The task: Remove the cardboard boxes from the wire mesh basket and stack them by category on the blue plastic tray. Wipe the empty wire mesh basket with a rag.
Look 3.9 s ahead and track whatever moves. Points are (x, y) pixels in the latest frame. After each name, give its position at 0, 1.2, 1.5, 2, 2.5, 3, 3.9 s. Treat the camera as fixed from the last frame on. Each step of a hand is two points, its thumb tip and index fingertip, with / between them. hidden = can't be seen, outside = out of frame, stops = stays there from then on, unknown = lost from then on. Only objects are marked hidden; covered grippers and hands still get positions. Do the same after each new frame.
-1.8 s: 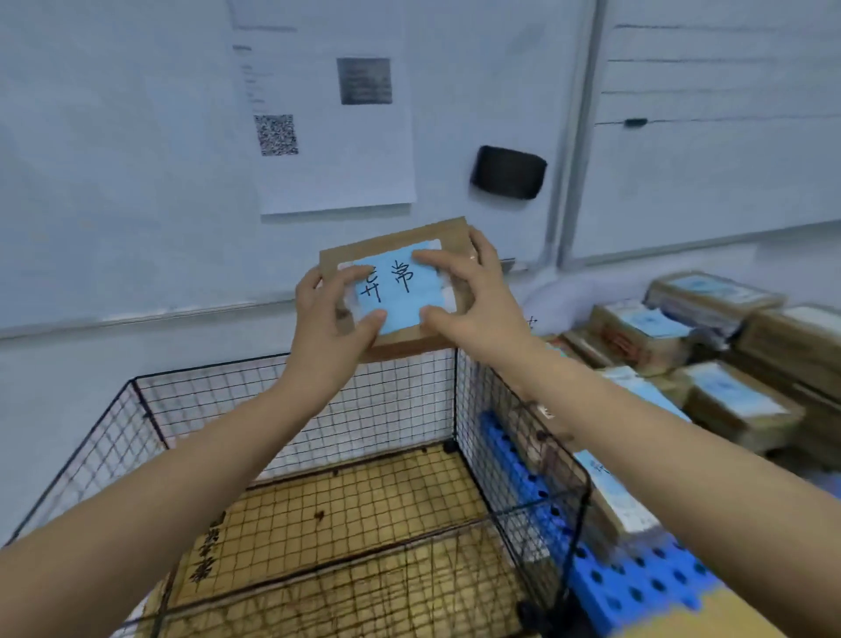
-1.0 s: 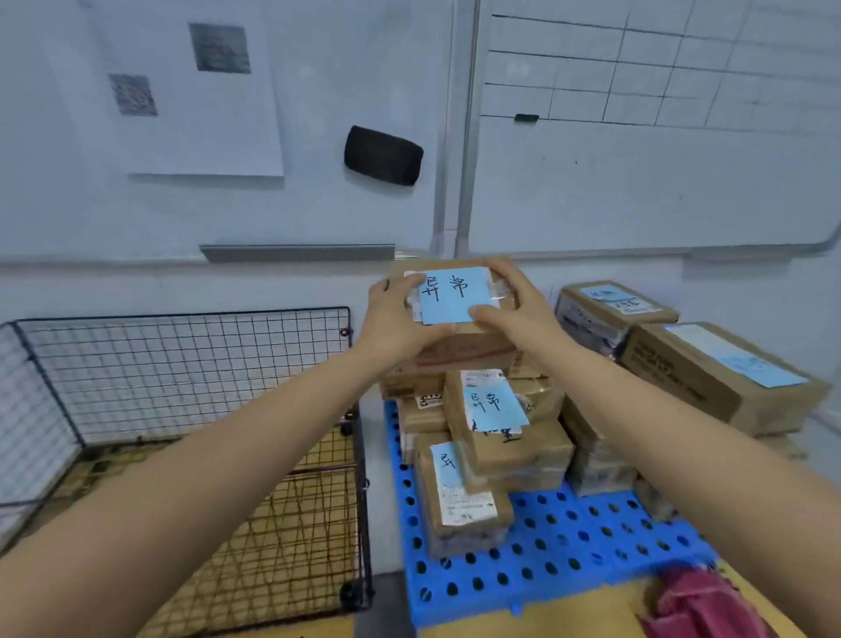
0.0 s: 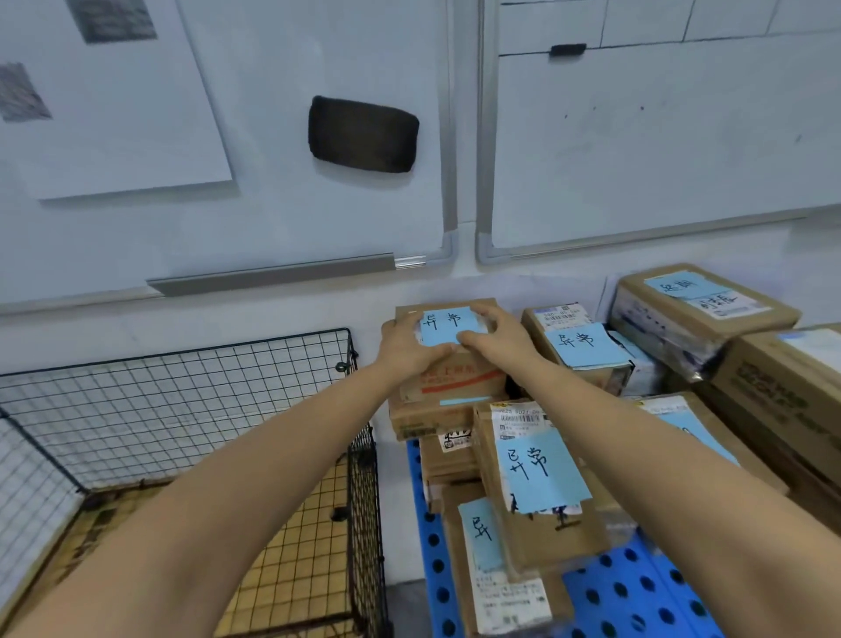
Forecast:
left hand: (458, 347)/(423, 314) (694, 387)/(668, 305) outside outside outside outside outside
right hand: (459, 333)/(470, 303) (688, 378)/(735, 297) outside outside outside outside outside

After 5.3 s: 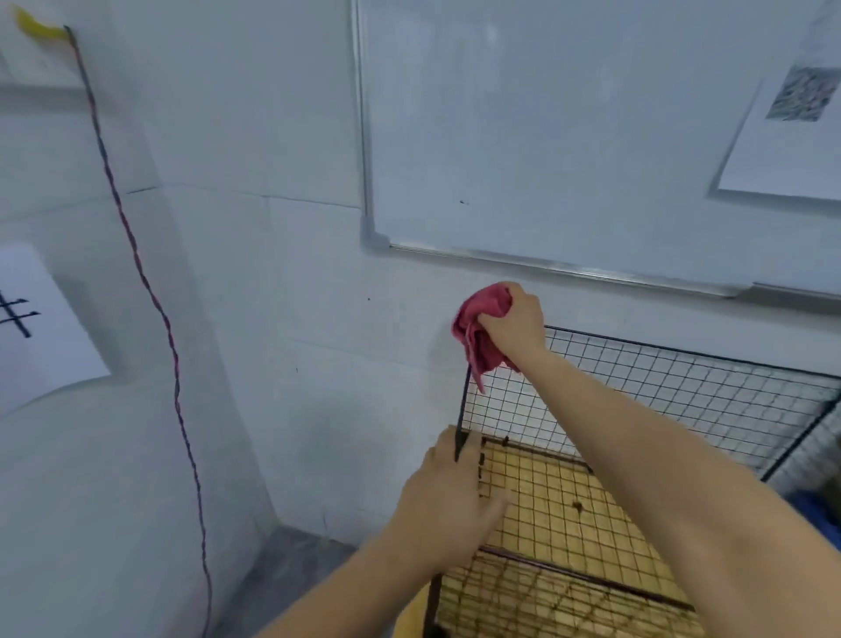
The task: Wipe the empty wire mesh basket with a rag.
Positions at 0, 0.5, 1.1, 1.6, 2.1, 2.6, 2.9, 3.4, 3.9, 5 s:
pink rag: (482, 329) (475, 364) (461, 432) (441, 512) (525, 563) outside outside outside outside outside
black wire mesh basket: (631, 500) (631, 500) (631, 500) (631, 500) (631, 500) (631, 500) (631, 500) (631, 500) (582, 509) (603, 571)
left hand: (508, 482)/(481, 415) (490, 447)/(463, 394) (436, 390)/(449, 393) (485, 428)/(466, 389) (475, 425)/(461, 372) (472, 420)/(474, 376) (468, 421)/(458, 358) outside outside outside
right hand: (480, 316)/(492, 290) (459, 350)/(464, 325) (458, 427)/(462, 428) (418, 566)/(406, 469) (517, 620)/(511, 551) outside outside outside outside outside

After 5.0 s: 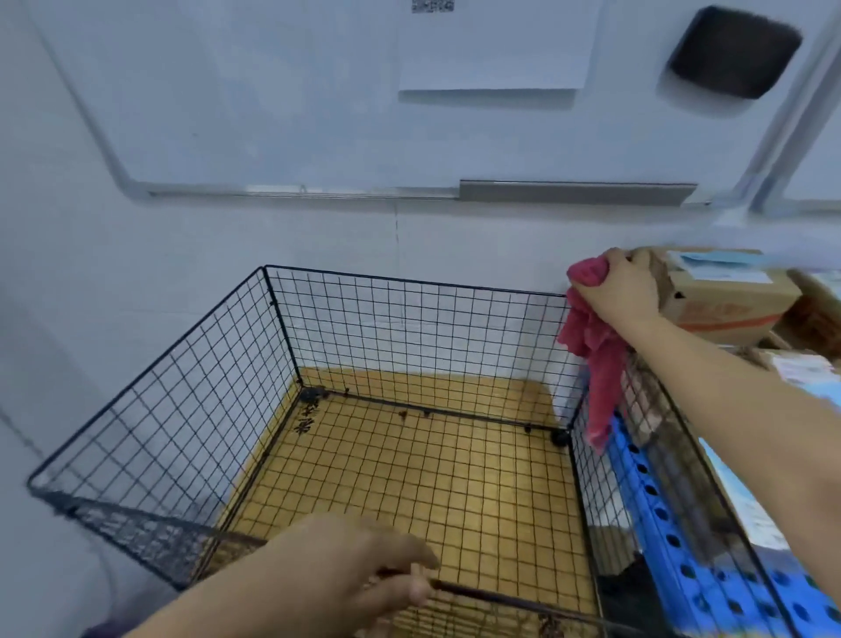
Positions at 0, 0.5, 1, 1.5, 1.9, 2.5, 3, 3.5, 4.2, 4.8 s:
pink rag: (594, 335) (569, 302) (477, 315) (357, 305) (276, 299) (252, 310) (162, 445) (253, 358) (191, 502) (267, 433)
black wire mesh basket: (401, 460) (399, 438) (397, 434) (395, 427) (377, 420) (379, 420) (383, 422) (371, 423) (361, 427) (347, 423)
left hand: (453, 590)/(469, 550) (224, 354)/(204, 301) (221, 347)/(211, 301) (216, 346)/(210, 303) (211, 346)/(206, 302) (200, 318)/(205, 302) stops
right hand: (579, 281)/(604, 268) (569, 246)/(594, 238) (450, 277)/(477, 264) (330, 263)/(346, 252) (247, 260)/(260, 247) (235, 289)/(248, 272) (131, 458)/(141, 407) (248, 320)/(269, 299) (146, 525)/(179, 486) (280, 382)/(281, 381)

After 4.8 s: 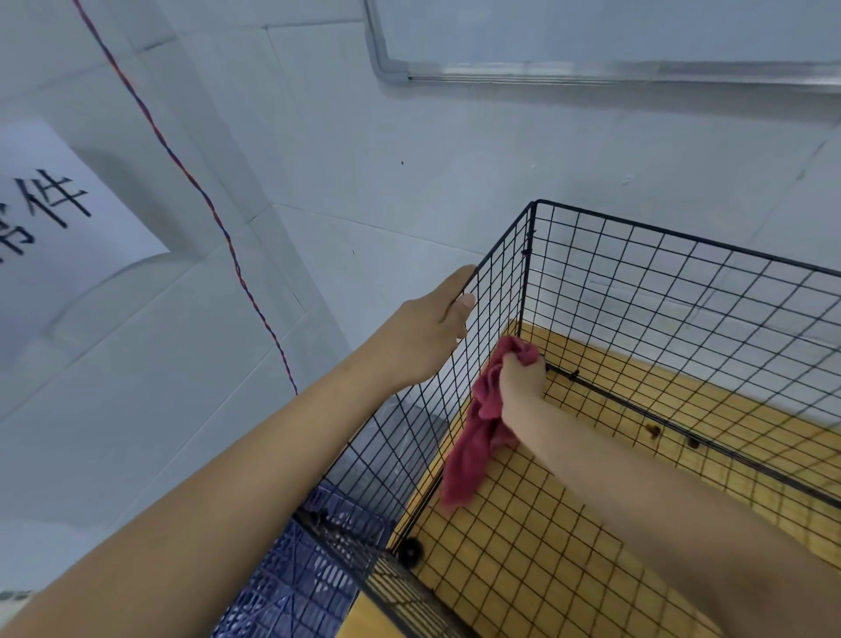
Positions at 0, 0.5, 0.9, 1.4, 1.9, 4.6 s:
pink rag: (486, 410) (496, 417) (459, 504) (388, 523) (382, 525) outside
black wire mesh basket: (591, 434) (589, 433) (590, 448) (597, 463) (620, 493) (608, 619)
left hand: (470, 287)/(478, 256) (469, 287)/(480, 256) (467, 288)/(480, 258) (465, 290)/(470, 259) (494, 316)/(470, 263) (734, 396)/outside
right hand: (511, 353)/(511, 351) (489, 383)/(492, 378) (401, 522)/(404, 499) (354, 517)/(357, 489) (369, 504)/(361, 502) outside

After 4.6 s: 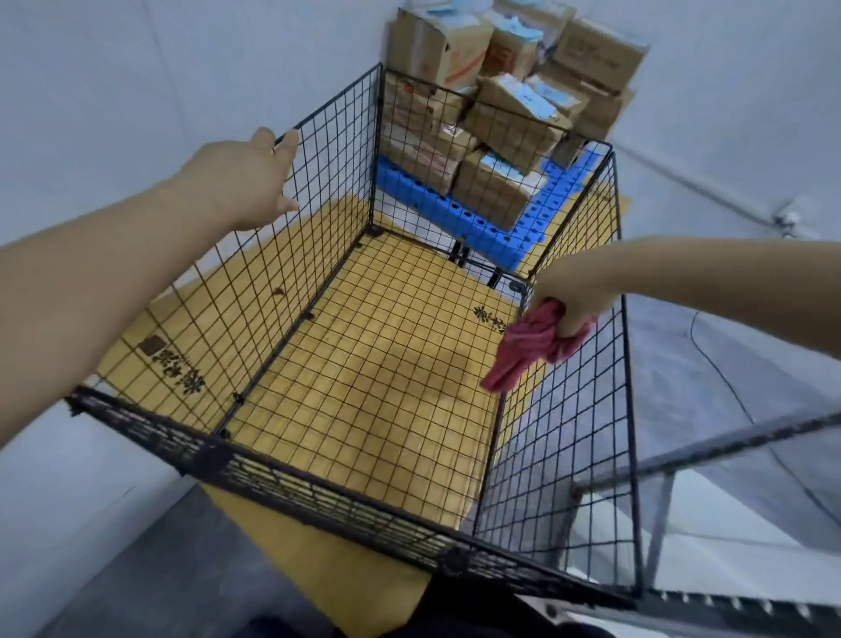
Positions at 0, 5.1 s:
black wire mesh basket: (388, 355) (376, 336)
left hand: (294, 195)/(290, 120) (328, 200)/(311, 145)

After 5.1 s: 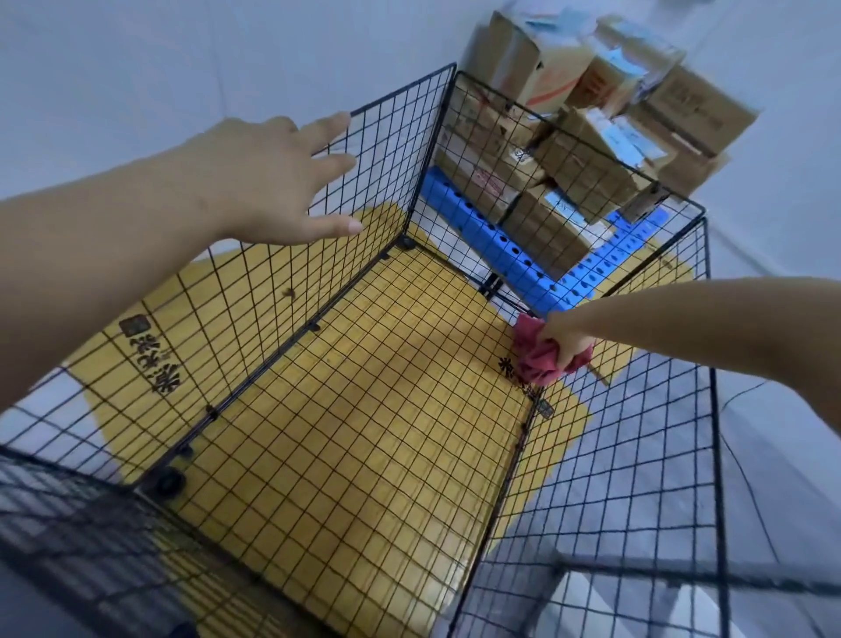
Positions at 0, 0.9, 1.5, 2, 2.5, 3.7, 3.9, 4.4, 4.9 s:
pink rag: hidden (385, 612) (206, 464) (305, 326) (523, 251) (623, 305) (702, 399) (725, 561) (600, 553)
black wire mesh basket: (381, 395) (409, 384) (452, 402) (412, 380) (378, 402) (547, 409) (521, 418) (503, 406) (508, 430)
left hand: (361, 220)/(358, 146) (334, 203)/(337, 144) (120, 406)/outside outside (76, 324)/outside (565, 533)/(469, 531) (543, 617)/outside outside outside

